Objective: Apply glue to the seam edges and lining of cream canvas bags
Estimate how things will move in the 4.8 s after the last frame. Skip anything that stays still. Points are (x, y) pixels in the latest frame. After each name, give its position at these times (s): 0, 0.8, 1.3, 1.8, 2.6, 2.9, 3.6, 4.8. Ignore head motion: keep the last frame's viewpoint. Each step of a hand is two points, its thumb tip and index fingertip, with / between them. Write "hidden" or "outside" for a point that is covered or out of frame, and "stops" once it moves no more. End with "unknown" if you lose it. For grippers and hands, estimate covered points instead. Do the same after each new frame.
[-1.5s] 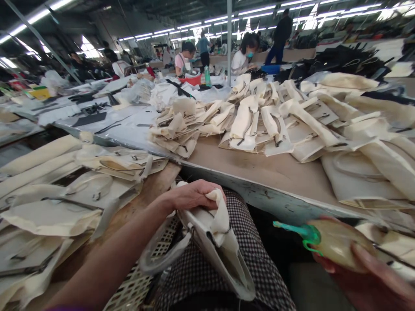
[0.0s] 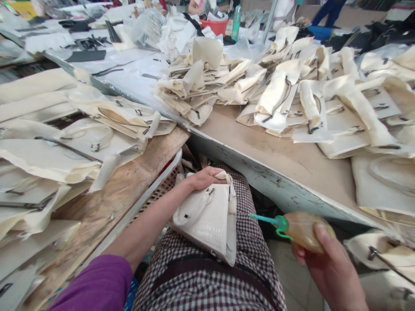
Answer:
amber glue bottle with green nozzle: (306, 232) (278, 229) (309, 256) (302, 245) (290, 226) (291, 237) (288, 233) (292, 235)
right hand: (310, 226)/(294, 221) (289, 221)/(265, 215) (325, 246)/(295, 236) unknown

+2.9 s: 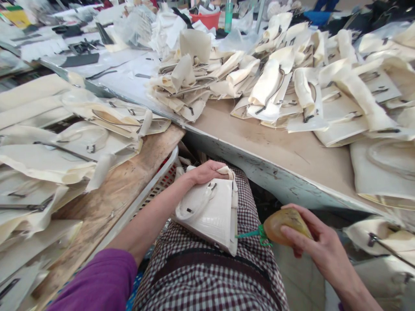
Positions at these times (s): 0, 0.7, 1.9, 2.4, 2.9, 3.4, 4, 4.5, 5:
cream handbag with handles and zipper lining: (209, 211) (210, 210) (210, 210) (210, 210) (210, 211) (210, 210) (211, 211) (210, 210) (228, 189)
amber glue bottle with green nozzle: (285, 226) (282, 222) (286, 224) (285, 219) (284, 223) (286, 235) (288, 245) (295, 248) (349, 251)
left hand: (232, 181)/(228, 180) (232, 180)/(228, 180) (232, 180)/(228, 180) (232, 180)/(227, 180) (232, 181)/(228, 180) (233, 181)/(229, 181) (233, 181)/(229, 181) (230, 179)/(228, 179) (230, 178)/(241, 186)
right hand: (283, 224)/(283, 212) (281, 219)/(282, 207) (286, 220)/(288, 210) (284, 216)/(288, 205) (284, 220)/(287, 208) (285, 231)/(286, 219) (287, 241)/(286, 226) (296, 243)/(293, 226) (366, 253)/(344, 237)

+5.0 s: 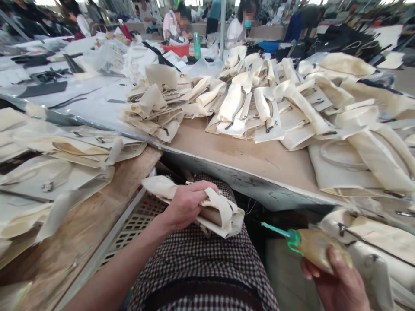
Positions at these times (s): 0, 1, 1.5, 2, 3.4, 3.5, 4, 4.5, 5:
cream handbag with handles and zipper lining: (204, 209) (225, 207) (225, 211) (218, 216) (216, 219) (216, 219) (216, 220) (216, 222) (213, 229)
amber glue bottle with green nozzle: (321, 249) (310, 256) (310, 260) (313, 268) (310, 273) (312, 271) (307, 268) (313, 275) (311, 283)
left hand: (205, 197)/(217, 203) (234, 183)/(235, 189) (235, 190)/(236, 196) (223, 202)/(231, 209) (222, 216)/(230, 223) (222, 216)/(230, 223) (223, 216)/(231, 222) (223, 218)/(230, 226) (227, 235)/(232, 239)
right hand: (333, 248)/(316, 236) (311, 248)/(312, 245) (311, 251)/(315, 248) (314, 257)/(316, 256) (311, 262)/(312, 260) (311, 262)/(312, 260) (307, 259)/(309, 258) (315, 263)/(310, 271) (312, 270)/(315, 270)

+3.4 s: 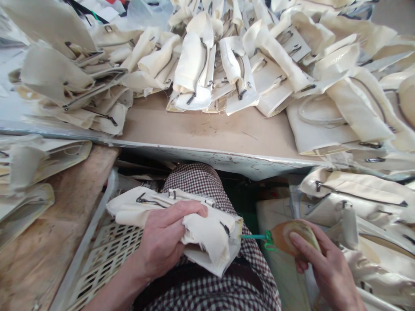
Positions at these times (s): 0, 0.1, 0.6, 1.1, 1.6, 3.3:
cream handbag with handles and zipper lining: (185, 226) (185, 227) (185, 227) (185, 230) (181, 241) (186, 243)
amber glue bottle with green nozzle: (292, 239) (294, 237) (289, 234) (295, 242) (293, 249) (296, 267)
left hand: (193, 219)/(203, 225) (193, 219)/(203, 225) (194, 218)/(205, 223) (194, 222)/(204, 228) (200, 242)/(207, 243) (201, 253)/(209, 251)
right hand: (293, 231)/(293, 225) (293, 231)/(293, 225) (289, 228)/(291, 222) (297, 233)/(292, 237) (294, 241)/(296, 234) (300, 255)/(292, 246)

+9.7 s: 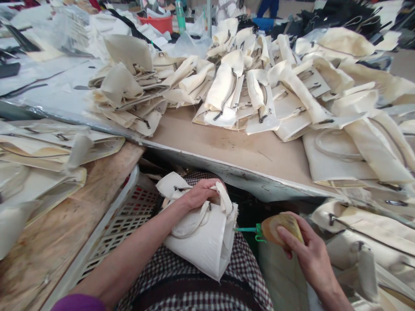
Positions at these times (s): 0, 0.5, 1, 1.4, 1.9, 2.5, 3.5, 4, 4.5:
amber glue bottle with green nozzle: (281, 230) (279, 238) (281, 248) (283, 261) (283, 275) (289, 282) (281, 232) (281, 243) (289, 254)
right hand: (279, 227)/(282, 218) (278, 234)/(280, 223) (281, 244)/(281, 231) (282, 252)/(281, 241) (282, 267)/(279, 253) (287, 270)/(287, 258) (281, 229)/(285, 222) (281, 238)/(283, 230) (296, 247)/(286, 242)

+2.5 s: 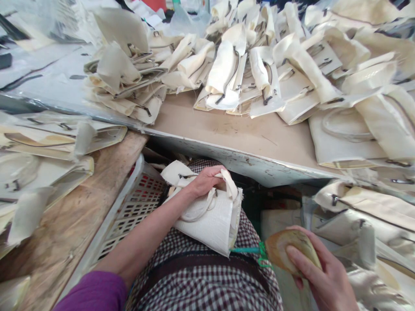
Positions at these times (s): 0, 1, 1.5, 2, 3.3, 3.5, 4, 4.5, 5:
cream handbag with handles and zipper lining: (206, 213) (207, 212) (207, 213) (207, 212) (212, 233) (214, 237) (213, 240) (216, 243) (216, 243)
amber glue bottle with green nozzle: (290, 252) (283, 211) (284, 220) (291, 229) (336, 259) (323, 242) (320, 235) (324, 233) (323, 242)
left hand: (224, 182)/(227, 182) (223, 181)/(228, 181) (223, 181)/(228, 181) (222, 179)/(229, 180) (234, 237)/(237, 243) (235, 241)/(238, 250) (237, 249)/(239, 256) (238, 252)/(242, 262) (239, 257)/(240, 265)
right hand: (289, 242)/(289, 233) (284, 208)/(287, 202) (284, 215)/(285, 209) (297, 223)/(288, 219) (342, 256)/(340, 240) (323, 244)/(329, 227) (320, 233)/(322, 220) (323, 231)/(322, 219) (322, 235)/(319, 224)

